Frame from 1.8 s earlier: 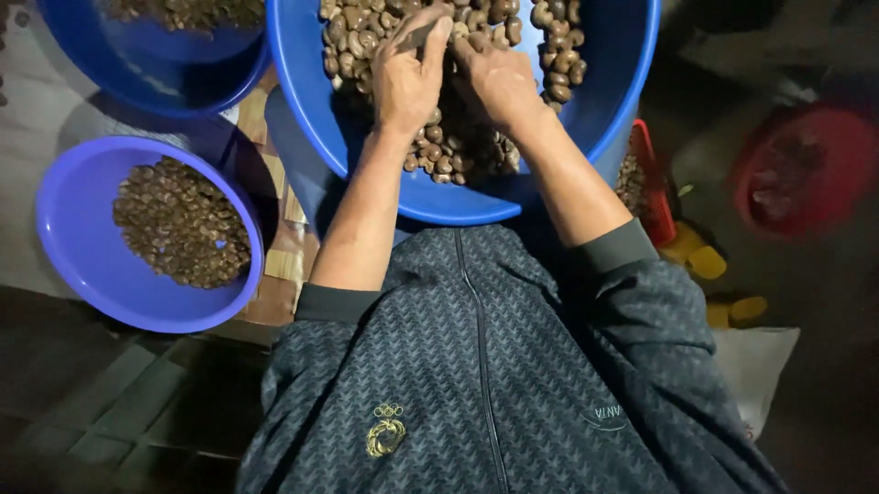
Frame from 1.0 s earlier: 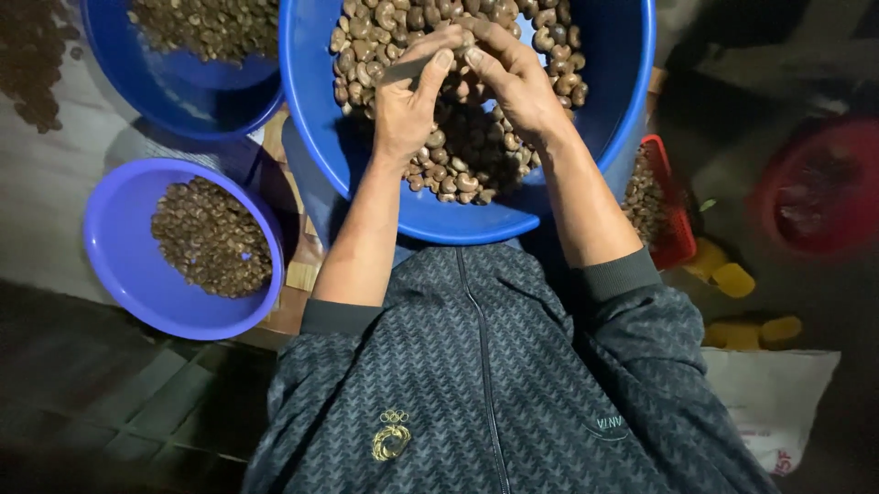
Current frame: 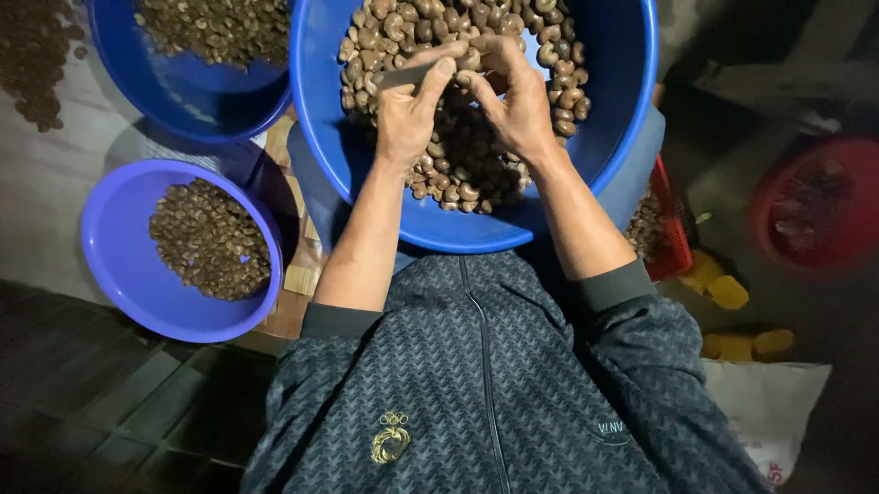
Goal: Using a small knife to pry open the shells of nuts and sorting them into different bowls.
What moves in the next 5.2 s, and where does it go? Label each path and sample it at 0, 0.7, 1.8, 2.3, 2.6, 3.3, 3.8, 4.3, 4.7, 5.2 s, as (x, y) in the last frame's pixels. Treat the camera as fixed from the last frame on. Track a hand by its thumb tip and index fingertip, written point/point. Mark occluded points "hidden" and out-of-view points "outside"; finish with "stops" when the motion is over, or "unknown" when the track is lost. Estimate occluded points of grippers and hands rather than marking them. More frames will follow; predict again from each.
small flat knife: (409, 77) (409, 77) (414, 76) (408, 77) (415, 86) (429, 79) (425, 80) (422, 79) (421, 81) (413, 78)
brown cashew nut: (468, 60) (470, 63) (471, 55) (549, 55) (693, 170) hidden hidden hidden hidden hidden
brown cashew nut: hidden hidden hidden hidden hidden hidden (506, 29) (472, 59) (478, 63) (481, 60)
left hand: (449, 66)/(462, 51) (450, 69)/(460, 57) (453, 72)/(462, 55) (443, 68)/(452, 54) (447, 81)/(454, 87) (452, 73)/(454, 57) (449, 71)/(450, 52) (456, 71)/(460, 49) stops
right hand: (462, 80)/(474, 46) (461, 77)/(485, 58) (475, 72)/(471, 43) (541, 68)/(553, 44) (678, 172)/(692, 160) (588, 64)/(591, 53) (502, 76)/(506, 25) (474, 75)/(478, 57) (475, 79)/(468, 44) (478, 80)/(474, 46)

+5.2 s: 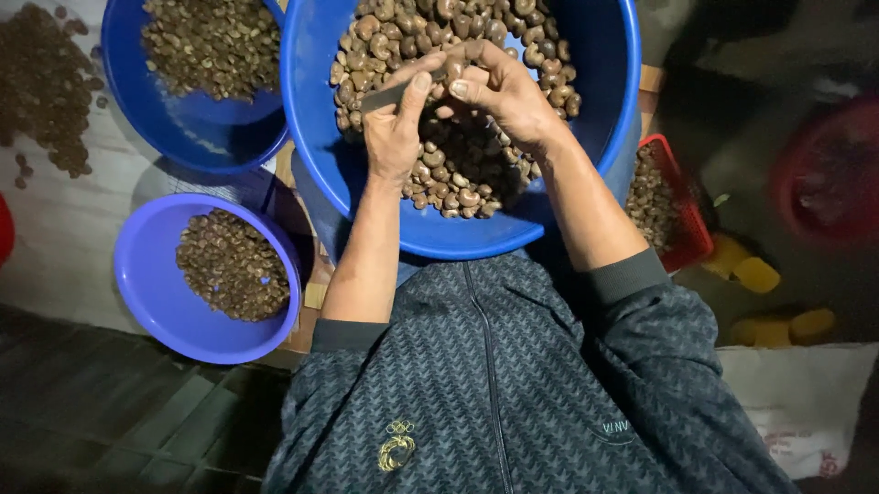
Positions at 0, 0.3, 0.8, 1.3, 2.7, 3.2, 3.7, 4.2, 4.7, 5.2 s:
brown cashew nut: (455, 70) (455, 80) (454, 79) (458, 68) (457, 66) (458, 66) (465, 71) (462, 68) (685, 107) hidden
left hand: (428, 85)/(437, 66) (429, 84)/(438, 68) (434, 87)/(441, 71) (432, 86)/(441, 69) (436, 87)/(445, 69) (435, 81)/(447, 65) (438, 83)/(447, 66) (441, 88)/(447, 69) (425, 83)/(430, 83) (417, 90)/(406, 131)
right hand: (454, 90)/(447, 57) (446, 102)/(449, 61) (447, 97)/(459, 70) (454, 88)/(464, 65) (453, 87)/(450, 68) (462, 82)/(450, 75) (466, 86)/(451, 56) (465, 82)/(455, 54) (680, 112)/(688, 99) (687, 189)/(696, 178)

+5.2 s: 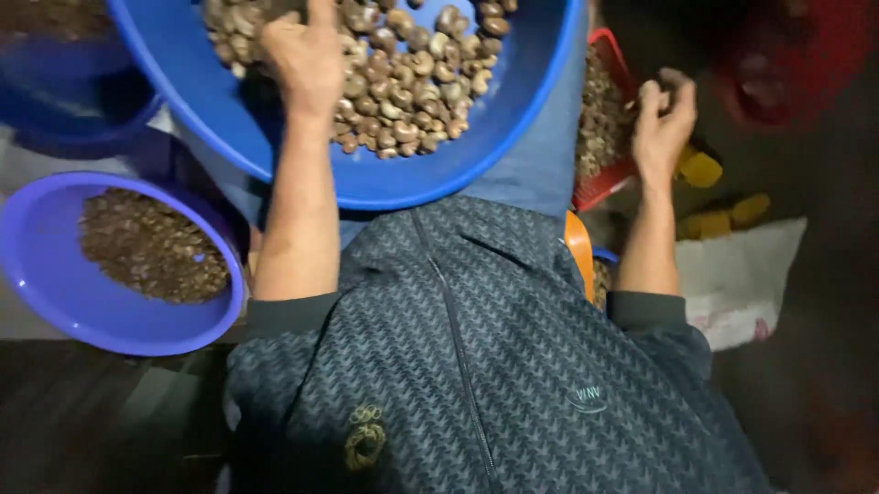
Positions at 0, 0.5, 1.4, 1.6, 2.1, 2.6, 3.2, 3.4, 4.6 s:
small flat knife: (288, 8) outside outside outside outside outside outside outside outside
left hand: outside/(318, 49) outside outside outside outside outside outside outside outside
right hand: (650, 87)/(660, 72) outside outside outside outside outside outside outside outside

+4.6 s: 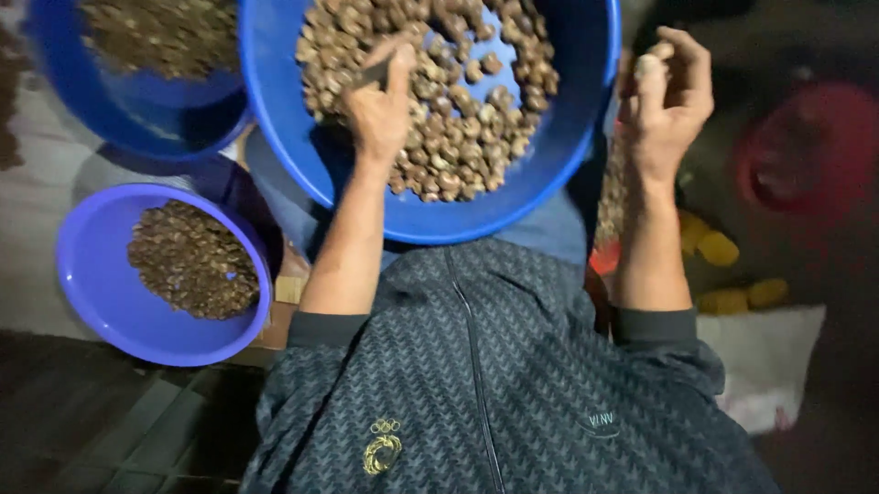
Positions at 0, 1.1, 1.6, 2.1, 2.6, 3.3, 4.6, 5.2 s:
brown cashew nut: hidden hidden (421, 29) (428, 45) (427, 50) stops
right hand: (639, 68)/(651, 41) (440, 18)/outside (428, 41)/(414, 29) (429, 63)/(420, 25) (433, 71)/(432, 29) (434, 72)/(431, 27) (429, 74)/(431, 31) (425, 74)/(427, 28)

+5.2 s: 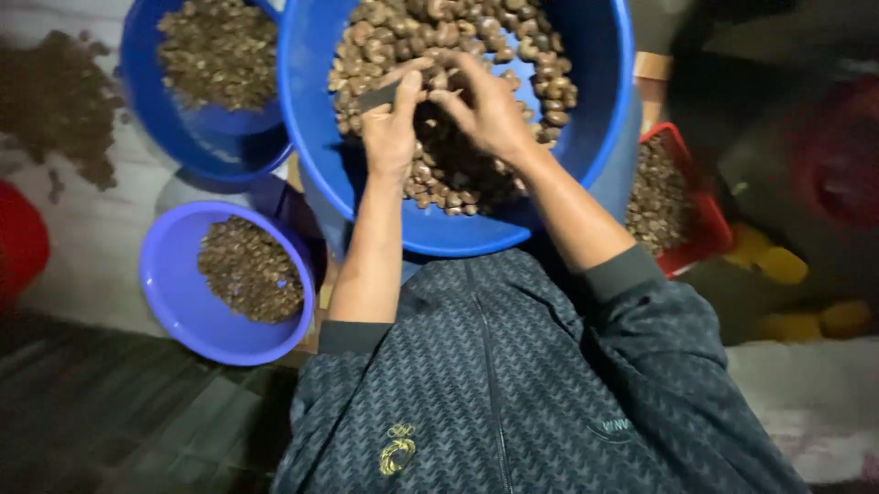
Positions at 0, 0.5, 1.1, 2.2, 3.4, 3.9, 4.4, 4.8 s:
left hand: (413, 81)/(422, 65) (418, 78)/(428, 63) (419, 81)/(421, 63) (399, 82)/(394, 62) (421, 86)/(423, 66) stops
right hand: (441, 100)/(442, 58) (447, 82)/(442, 50) (462, 72)/(448, 62) (650, 96)/(667, 68) (451, 59)/(436, 41) (444, 77)/(428, 47) (439, 94)/(431, 57) (440, 91)/(435, 57)

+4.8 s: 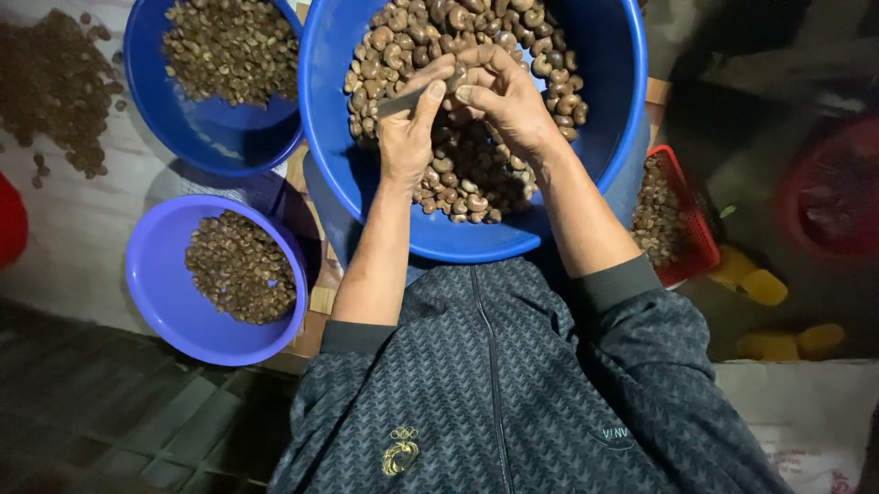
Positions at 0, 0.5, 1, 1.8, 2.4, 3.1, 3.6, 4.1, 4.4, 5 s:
brown cashew nut: (460, 80) (464, 73) (467, 78) (459, 73) (461, 77) (463, 70) (461, 73) (466, 67) (468, 69) (699, 106)
right hand: (464, 95)/(462, 61) (471, 90)/(467, 52) (467, 98)/(472, 59) (461, 96)/(470, 56) (463, 96)/(470, 56) (466, 88)/(462, 49) (467, 92)/(459, 55) (478, 76)/(460, 61) (486, 79)/(462, 57) (683, 118)/(697, 93)

